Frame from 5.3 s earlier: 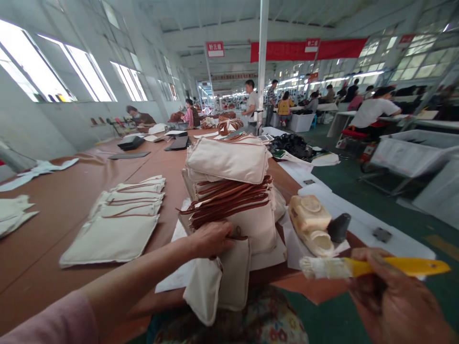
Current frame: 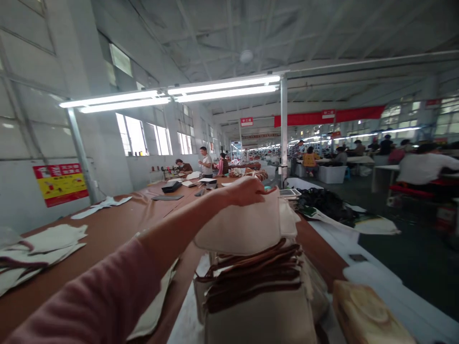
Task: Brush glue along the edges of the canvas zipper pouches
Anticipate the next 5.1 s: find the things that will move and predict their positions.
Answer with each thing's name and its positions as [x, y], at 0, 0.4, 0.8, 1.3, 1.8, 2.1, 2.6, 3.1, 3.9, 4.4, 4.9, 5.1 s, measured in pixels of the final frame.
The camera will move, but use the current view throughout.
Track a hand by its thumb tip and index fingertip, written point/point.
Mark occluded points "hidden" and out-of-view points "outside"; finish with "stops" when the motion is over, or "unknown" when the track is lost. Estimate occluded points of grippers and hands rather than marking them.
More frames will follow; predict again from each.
cream canvas zipper pouch: [240, 225] outside outside outside outside outside outside outside outside hidden outside outside
left hand: [264, 203]/[261, 203] [256, 336]/outside outside [287, 337]/outside [287, 343]/outside outside outside outside outside unknown

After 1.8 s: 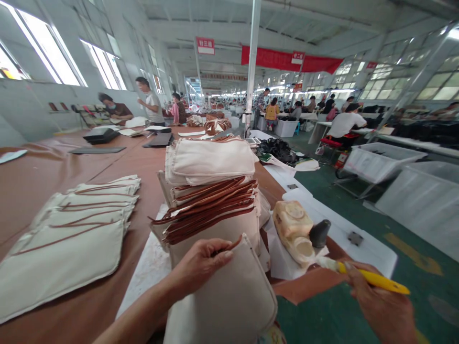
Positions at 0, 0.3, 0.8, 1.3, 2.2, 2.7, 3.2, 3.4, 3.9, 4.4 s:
yellow-handled glue brush: [362, 275] [359, 268] [337, 272] [334, 264] [361, 299] [362, 288] [363, 281] [338, 272] [300, 253] [276, 247]
cream canvas zipper pouch: [222, 296] [235, 306] [241, 312] [249, 321] [218, 277] outside [197, 279] [197, 281] [196, 296] [202, 304]
left hand: [236, 255]/[239, 259] [245, 268]/[250, 270] [250, 276]/[256, 279] [255, 292]/[248, 300] [243, 340]/[260, 320] outside/[304, 331] [221, 255]/[221, 242] [225, 242]/[224, 230] [222, 250]/[220, 249] [226, 273]/[225, 267]
right hand: [351, 266]/[347, 266] [344, 257]/[337, 256] [317, 258]/[311, 258] [320, 259]/[314, 258] [336, 295]/[327, 306] unknown

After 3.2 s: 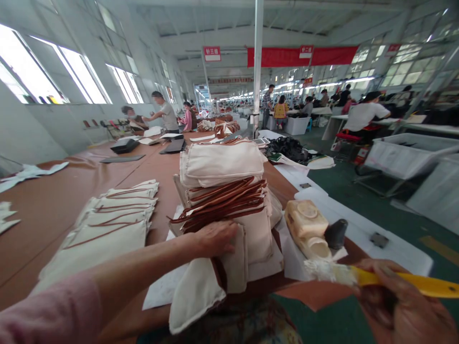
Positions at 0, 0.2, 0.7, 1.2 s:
yellow-handled glue brush: [380, 279] [352, 269] [311, 249] [286, 242]
cream canvas zipper pouch: [212, 272] [212, 275] [211, 288] [217, 295]
left hand: [233, 251]/[232, 239] [237, 239]/[235, 228] [234, 247]/[232, 246] [238, 267]/[237, 262]
right hand: [366, 266]/[363, 268] [345, 256]/[345, 265] [306, 241]/[302, 245] [279, 238]/[277, 244]

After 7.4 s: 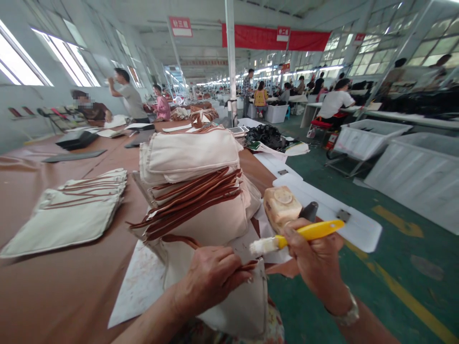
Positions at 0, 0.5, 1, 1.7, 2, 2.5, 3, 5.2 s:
yellow-handled glue brush: [296, 236] hidden hidden [282, 241] [288, 238] [269, 232] [284, 233] hidden
cream canvas zipper pouch: [219, 291] [271, 305] [192, 282] [202, 279] [208, 288] [208, 295] [207, 303] [49, 232]
left hand: [249, 273]/[236, 274] [275, 253]/[256, 266] [221, 227]/[211, 249] [221, 235]/[217, 233] [231, 244]/[227, 246] [232, 260]/[237, 259] [230, 273]/[232, 272] [66, 207]/[71, 203]

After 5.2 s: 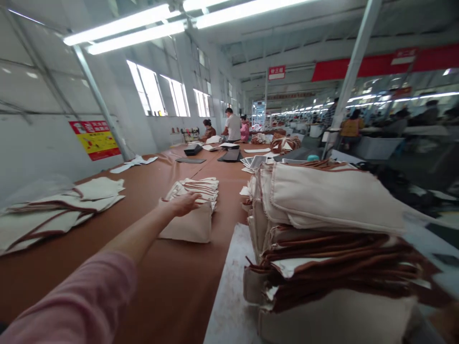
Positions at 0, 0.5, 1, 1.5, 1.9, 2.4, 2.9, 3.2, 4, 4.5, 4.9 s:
cream canvas zipper pouch: [337, 318] [337, 318] [337, 318] [339, 327] [333, 322] [331, 326] [344, 334] [344, 329] [338, 318] [331, 317] [333, 320]
left hand: [199, 203]/[200, 199] [399, 286]/[357, 273] [375, 291]/[377, 275] [409, 327]/[404, 320] [412, 324]/[407, 325] [421, 331]/[422, 336] outside [445, 325]/[452, 331] [455, 317]/outside [399, 308]/[406, 313] [439, 320]/[422, 299]

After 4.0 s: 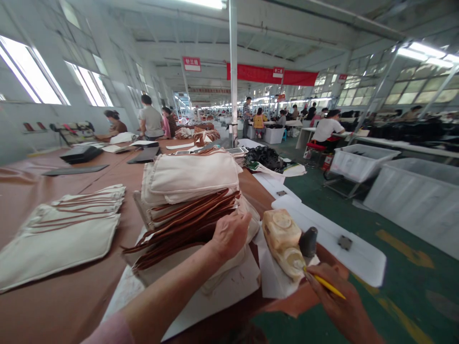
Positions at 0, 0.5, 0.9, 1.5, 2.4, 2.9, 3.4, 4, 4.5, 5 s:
yellow-handled glue brush: [321, 281] [321, 277] [323, 287] [326, 285] [352, 290] [320, 265] [296, 265] [296, 289] [395, 305] [392, 311]
cream canvas zipper pouch: [197, 260] [194, 262] [196, 263] [196, 260] [190, 266] [196, 279] [203, 281] [199, 293] [215, 307] [190, 340]
left hand: [243, 226]/[249, 221] [221, 234]/[225, 235] [238, 230]/[236, 224] [226, 232]/[231, 225] [236, 244]/[234, 233] [229, 257]/[233, 257] [230, 270]/[235, 271] [230, 299]/[230, 306] [248, 309]/[242, 307] [210, 302]/[180, 337]
right hand: [311, 281]/[307, 272] [312, 277]/[309, 270] [313, 283]/[308, 276] [313, 281]/[309, 273] [341, 281]/[339, 281] [312, 258]/[307, 259] [283, 253]/[280, 257] [284, 276]/[284, 283] [385, 295]/[378, 293] [385, 303]/[382, 300]

